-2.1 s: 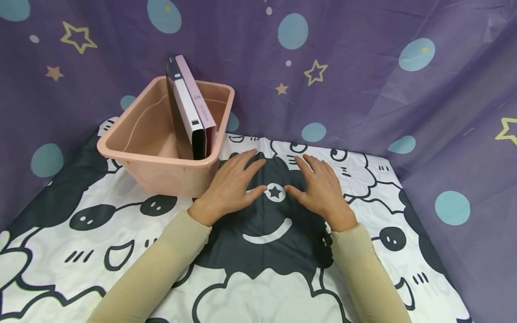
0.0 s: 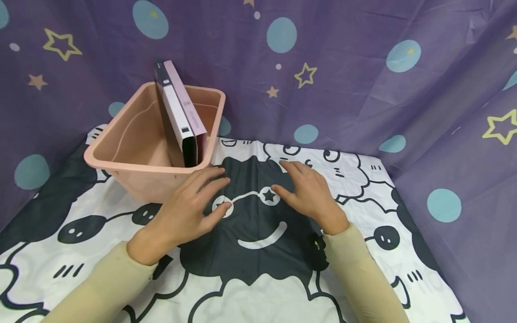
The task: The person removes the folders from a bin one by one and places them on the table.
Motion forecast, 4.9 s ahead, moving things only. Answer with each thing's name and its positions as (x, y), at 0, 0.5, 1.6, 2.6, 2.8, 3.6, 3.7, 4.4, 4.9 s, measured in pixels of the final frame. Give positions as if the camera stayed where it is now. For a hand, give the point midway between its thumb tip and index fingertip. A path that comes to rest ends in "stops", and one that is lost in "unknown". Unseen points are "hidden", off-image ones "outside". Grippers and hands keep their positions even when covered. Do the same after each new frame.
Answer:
left hand: (222, 191) (202, 185) (145, 153) (113, 141) (109, 141) (108, 141) (109, 142) stops
right hand: (270, 174) (264, 168) (249, 156) (237, 140) (236, 138) (225, 130) (225, 128) (218, 119) (215, 114)

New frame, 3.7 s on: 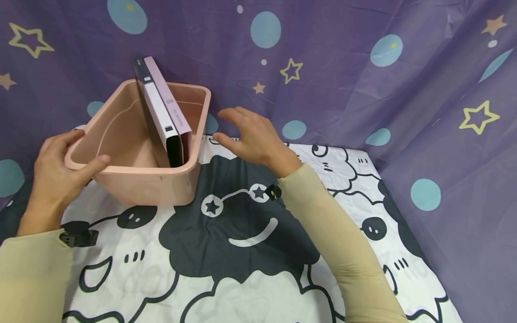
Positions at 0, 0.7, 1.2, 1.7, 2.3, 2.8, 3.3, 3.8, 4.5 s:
right hand: (211, 126) (203, 117) (199, 111) (185, 107) (167, 106) (165, 114) (162, 123) (164, 123) (173, 125)

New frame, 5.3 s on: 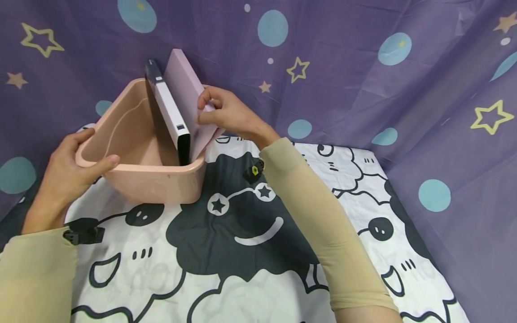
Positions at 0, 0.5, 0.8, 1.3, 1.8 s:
right hand: (193, 115) (190, 112) (191, 112) (203, 104) (202, 101)

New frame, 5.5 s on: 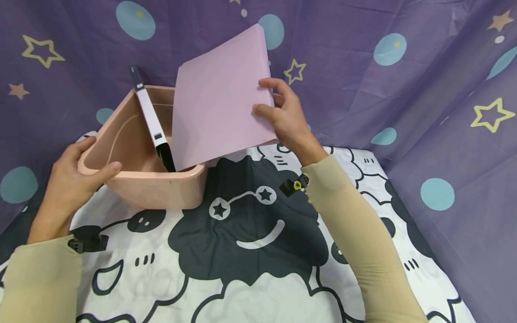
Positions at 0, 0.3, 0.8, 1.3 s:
pink folder: (222, 100) (228, 103) (238, 105) (249, 109)
right hand: (250, 96) (258, 100) (273, 105) (287, 112)

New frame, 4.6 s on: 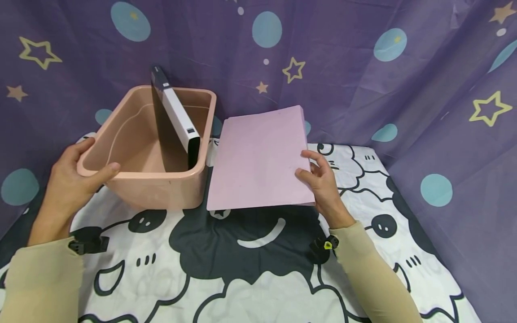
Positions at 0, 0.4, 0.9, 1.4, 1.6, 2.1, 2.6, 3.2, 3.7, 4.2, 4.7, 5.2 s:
pink folder: (262, 160) (258, 164) (257, 168) (256, 171) (256, 172) (253, 174) (253, 176) (254, 179) (254, 179) stops
right hand: (293, 162) (290, 165) (286, 168) (284, 170) (284, 171) (280, 174) (279, 175) (279, 180) (280, 181) (281, 182) stops

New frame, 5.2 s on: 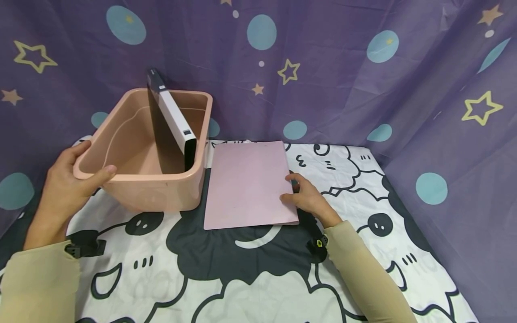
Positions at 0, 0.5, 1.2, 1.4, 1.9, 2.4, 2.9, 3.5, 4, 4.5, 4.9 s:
right hand: (277, 186) (278, 188) (279, 189) (279, 189) (281, 185) (282, 181) (282, 178) (280, 176) (276, 175) (271, 176) (268, 173)

